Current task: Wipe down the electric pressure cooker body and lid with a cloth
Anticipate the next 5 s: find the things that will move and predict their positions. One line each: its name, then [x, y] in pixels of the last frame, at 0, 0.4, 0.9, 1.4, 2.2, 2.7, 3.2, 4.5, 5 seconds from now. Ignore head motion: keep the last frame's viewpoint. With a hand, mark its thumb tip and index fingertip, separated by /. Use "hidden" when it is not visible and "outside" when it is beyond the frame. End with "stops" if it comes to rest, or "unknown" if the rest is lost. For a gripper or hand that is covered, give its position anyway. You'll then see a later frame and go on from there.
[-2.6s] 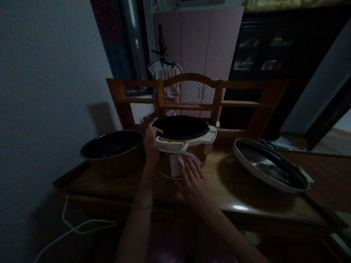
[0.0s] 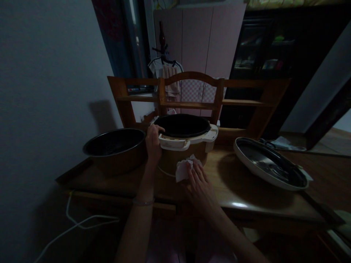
white wiping cloth: [186, 167] [173, 159] [162, 173] [176, 181] [227, 171] [228, 172] [227, 173] [225, 173] [218, 166]
brown and white pressure cooker body: [184, 145] [184, 144] [183, 145] [183, 145] [183, 145] [188, 150] hidden [192, 148] [185, 148]
right hand: [184, 183]/[187, 164] [173, 174]/[174, 155] [164, 186]/[160, 169] [177, 196]/[176, 175] [231, 177]/[235, 169] [230, 179]/[234, 170] [231, 179]/[234, 170] [231, 180]/[232, 170] [222, 174]/[226, 162]

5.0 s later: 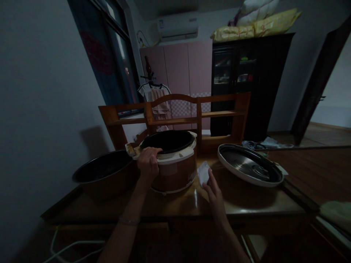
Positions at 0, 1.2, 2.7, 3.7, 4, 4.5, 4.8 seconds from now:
white wiping cloth: [203, 174] [184, 167] [162, 172] [164, 186] [174, 186] [177, 170] [174, 175]
left hand: [155, 156]/[164, 150] [146, 154]/[159, 151] stops
right hand: [206, 182]/[210, 170] [174, 183]/[180, 163] [166, 186]/[156, 172] [174, 191]/[161, 186] [182, 193]/[171, 186] [186, 181]/[175, 176] [183, 182]/[172, 174]

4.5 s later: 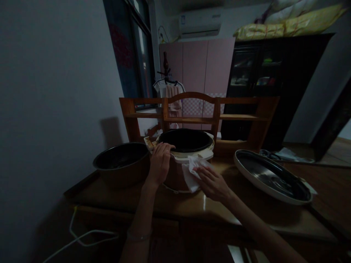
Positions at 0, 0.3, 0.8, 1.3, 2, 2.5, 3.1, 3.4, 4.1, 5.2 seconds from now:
white wiping cloth: [194, 170] [190, 175] [191, 186] [191, 174] [185, 180] [174, 174] [170, 187] [175, 193] [201, 192] [209, 183]
right hand: [202, 183]/[192, 176] [198, 184]/[188, 174] [201, 194]/[191, 186] [200, 184]/[190, 172] [194, 191]/[182, 182] [179, 186]/[170, 176] [177, 195]/[170, 186] [184, 200]/[174, 193] [210, 203]/[198, 193] unknown

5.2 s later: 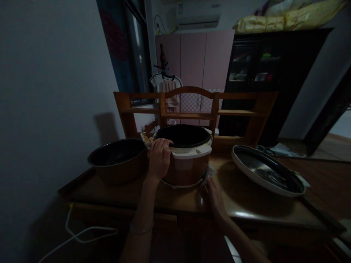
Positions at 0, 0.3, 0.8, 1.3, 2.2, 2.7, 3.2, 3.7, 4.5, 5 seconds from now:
white wiping cloth: [207, 178] [209, 176] [214, 157] [196, 167] [188, 191] [220, 173] [206, 176] [203, 180] [182, 192] [182, 190]

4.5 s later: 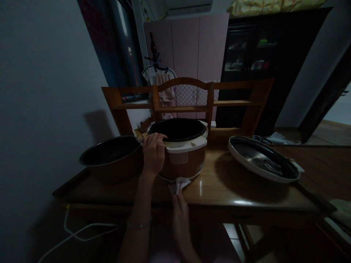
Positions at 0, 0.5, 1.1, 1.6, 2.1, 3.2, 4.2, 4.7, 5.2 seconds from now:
white wiping cloth: [179, 186] [179, 184] [191, 187] [183, 183] [178, 189] hidden [190, 181] [180, 184] [177, 186]
right hand: [175, 194]/[176, 185] [174, 193]/[174, 185] [190, 194]/[185, 186] [179, 191]/[179, 184] [180, 196]/[174, 190] unknown

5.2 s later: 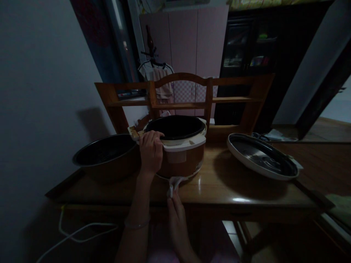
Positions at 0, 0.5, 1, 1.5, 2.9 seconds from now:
white wiping cloth: [175, 185] [183, 182] [186, 184] [182, 182] [210, 146]
right hand: [170, 198]/[172, 186] [176, 194]/[179, 182] [179, 194]/[182, 183] [173, 194]/[176, 182] [203, 156]/[205, 146]

